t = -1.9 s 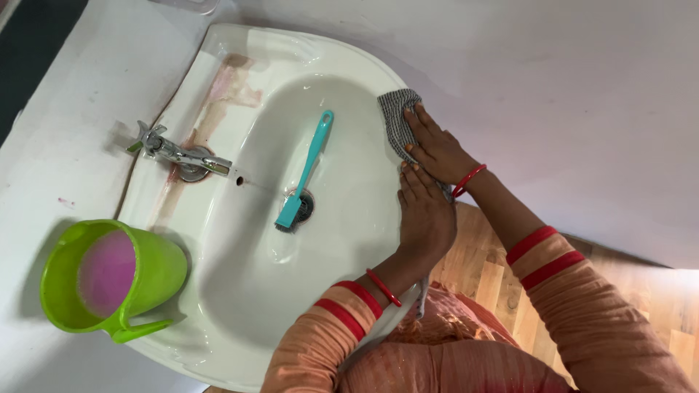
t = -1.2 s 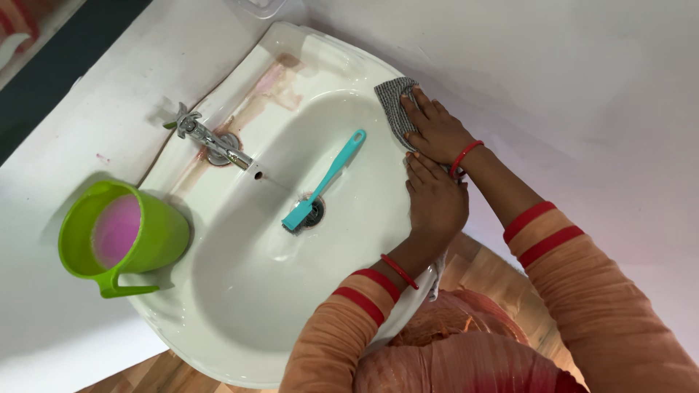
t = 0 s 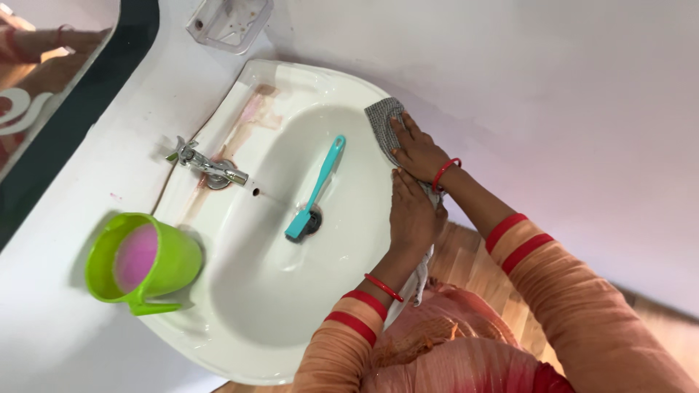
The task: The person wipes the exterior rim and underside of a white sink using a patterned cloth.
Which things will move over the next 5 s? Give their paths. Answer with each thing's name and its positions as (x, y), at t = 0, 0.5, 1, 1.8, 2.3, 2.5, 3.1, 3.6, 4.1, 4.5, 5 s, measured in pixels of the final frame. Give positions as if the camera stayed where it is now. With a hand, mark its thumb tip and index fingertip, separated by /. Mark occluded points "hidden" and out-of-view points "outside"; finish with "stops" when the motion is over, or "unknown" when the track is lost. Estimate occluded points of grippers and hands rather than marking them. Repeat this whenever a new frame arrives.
grey and white patterned cloth: (391, 136) (400, 197) (408, 197) (392, 144) (396, 209) (388, 242) (359, 307) (402, 246) (408, 213) (407, 261) (373, 341)
left hand: (441, 207)/(400, 170) (412, 286)/(387, 233) (420, 285)/(391, 240) (434, 227)/(403, 188) (401, 305)/(385, 256) (371, 331)/(366, 284) (322, 359)/(323, 328) (384, 326)/(387, 286) (408, 296)/(411, 256) (384, 346)/(400, 317) (324, 386)/(339, 374)
right hand: (394, 152)/(393, 119) (395, 212)/(408, 174) (399, 218)/(407, 174) (396, 167)/(394, 123) (397, 226)/(405, 178) (389, 255)/(402, 207) (362, 299)/(372, 263) (403, 239)/(399, 203) (405, 210)/(418, 161) (408, 252)/(442, 213) (391, 313)/(403, 289)

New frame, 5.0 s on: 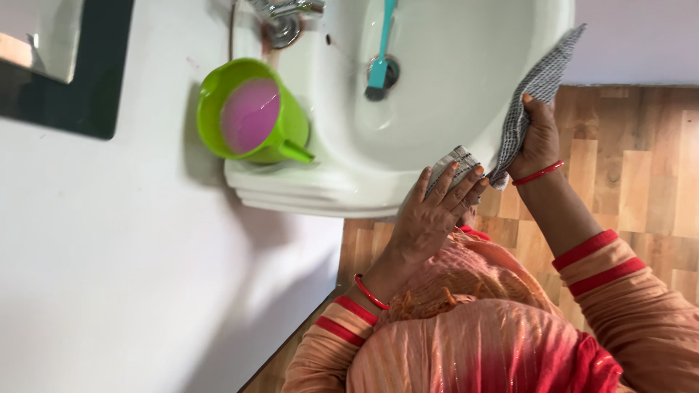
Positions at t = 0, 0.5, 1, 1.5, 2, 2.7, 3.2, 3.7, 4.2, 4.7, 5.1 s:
grey and white patterned cloth: (511, 136) (417, 213) (420, 219) (353, 215) (365, 216) (397, 223) (423, 228) (414, 226) (474, 164) (447, 195) (483, 152)
left hand: (462, 209)/(484, 180) (363, 218)/(323, 209) (353, 214)/(373, 203) (269, 192)/(284, 175) (299, 194)/(320, 180) (279, 202)/(295, 183) (322, 220)/(344, 196) (342, 212)/(358, 190) (405, 186)/(423, 161) (397, 189)/(406, 176) (427, 182)/(444, 167)
right hand: (526, 99)/(528, 77) (487, 161)/(458, 139) (488, 160)/(454, 140) (410, 163)/(382, 158) (419, 159)/(387, 157) (437, 168)/(406, 159) (482, 163)/(450, 149) (454, 155)/(421, 153) (501, 91)/(464, 97) (464, 125)/(437, 126) (507, 84)/(475, 89)

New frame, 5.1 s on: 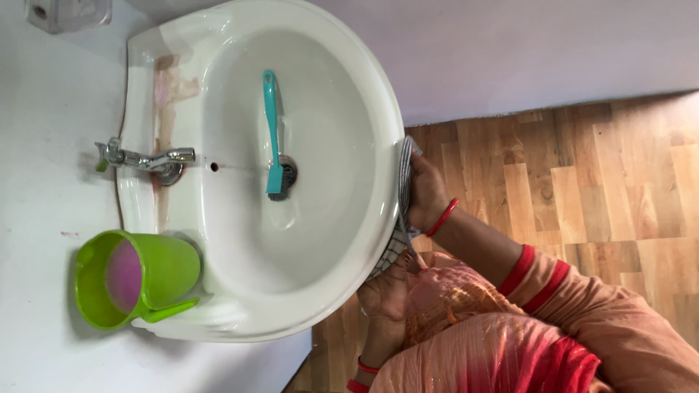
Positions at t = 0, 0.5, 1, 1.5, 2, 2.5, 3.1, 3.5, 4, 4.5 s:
grey and white patterned cloth: (402, 218) (417, 197) (431, 177) (428, 143) (429, 130) (423, 121) (404, 79) (385, 65) (386, 58) hidden
left hand: (355, 256)/(370, 237) (375, 235)/(388, 218) (390, 215)/(396, 191) (395, 192)/(399, 168) (408, 187)/(414, 158) (415, 185)/(421, 168) (400, 181)/(412, 161) (398, 169)/(406, 147) (403, 145)/(405, 119) (402, 128)/(404, 107)
right hand: (412, 150)/(384, 157) (412, 132)/(387, 137) (421, 110)/(398, 125) (397, 78)/(372, 92) (407, 70)/(389, 78) (423, 124)/(427, 110) (395, 59)/(384, 71) (372, 44)/(363, 64) (350, 30)/(341, 25) (349, 38)/(335, 55)

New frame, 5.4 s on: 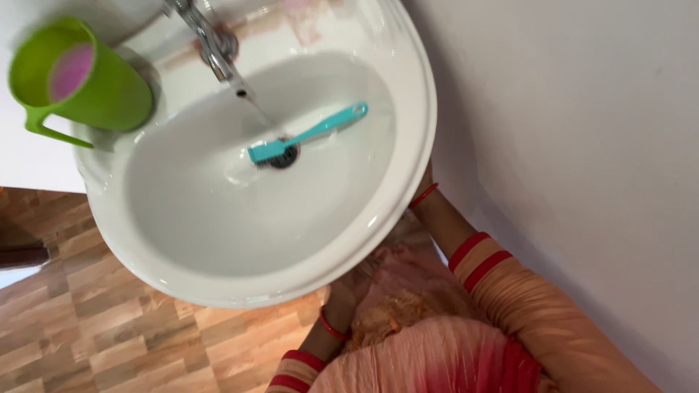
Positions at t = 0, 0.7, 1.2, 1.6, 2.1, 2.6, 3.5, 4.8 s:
grey and white patterned cloth: hidden (382, 266) (351, 291) (325, 312) (268, 309) (245, 312) (278, 320) (203, 295)
left hand: (346, 236)/(370, 226) (275, 284)/(297, 267) (228, 279)/(257, 271) (231, 283)/(263, 285) (195, 287)/(233, 274) (177, 278)/(210, 258) (188, 269)/(224, 269) (149, 269)/(186, 258)
right hand: (400, 138)/(383, 135) (412, 182)/(395, 175) (353, 229)/(330, 223) (364, 253)/(339, 240) (317, 267)/(290, 250) (301, 304)/(280, 252) (325, 296)/(317, 266) (226, 324)/(224, 311)

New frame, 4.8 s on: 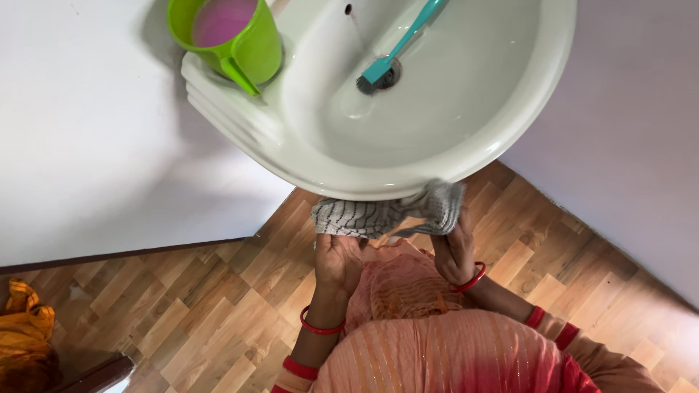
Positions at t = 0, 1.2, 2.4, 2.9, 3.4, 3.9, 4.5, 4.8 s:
grey and white patterned cloth: (390, 215) (299, 184) (280, 180) (348, 202) (420, 199) (392, 203) (324, 181) (275, 154)
left hand: (322, 220)/(346, 199) (264, 177)/(285, 171) (287, 176)/(300, 181) (373, 208)/(317, 197) (410, 219)/(391, 181) (362, 220)/(351, 184) (311, 201)/(302, 167) (274, 176)/(259, 149)
right hand: (432, 225)/(426, 212) (332, 207)/(319, 190) (313, 220)/(293, 196) (389, 212)/(381, 196) (451, 199)/(468, 169) (425, 207)/(436, 177) (333, 210)/(333, 183) (274, 189)/(269, 149)

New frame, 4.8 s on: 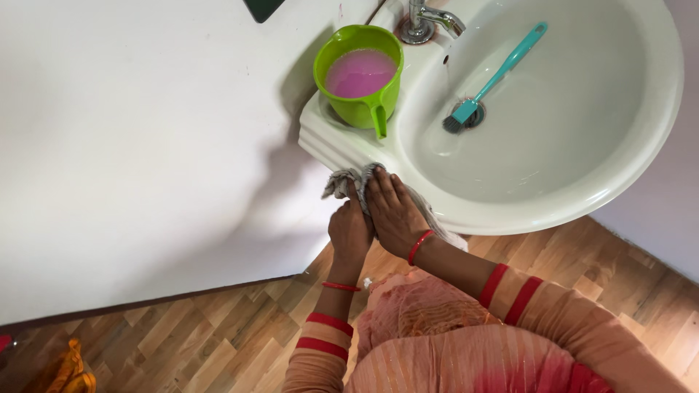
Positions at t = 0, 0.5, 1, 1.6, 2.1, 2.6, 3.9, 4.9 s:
grey and white patterned cloth: (371, 188) (407, 214) (376, 190) (419, 218) (488, 214) (493, 215) (390, 181) (408, 192)
left hand: (365, 209)/(349, 183) (402, 228)/(373, 195) (358, 201)/(334, 166) (411, 236)/(392, 214) (533, 252)/(509, 221) (507, 246)/(510, 213) (400, 216)/(379, 168) (423, 228)/(396, 184)
right hand: (376, 222)/(372, 183) (419, 237)/(426, 204) (386, 207)/(397, 179) (440, 245)/(437, 213) (541, 248)/(544, 203) (535, 231)/(536, 197) (409, 213)/(400, 180) (435, 233)/(427, 201)

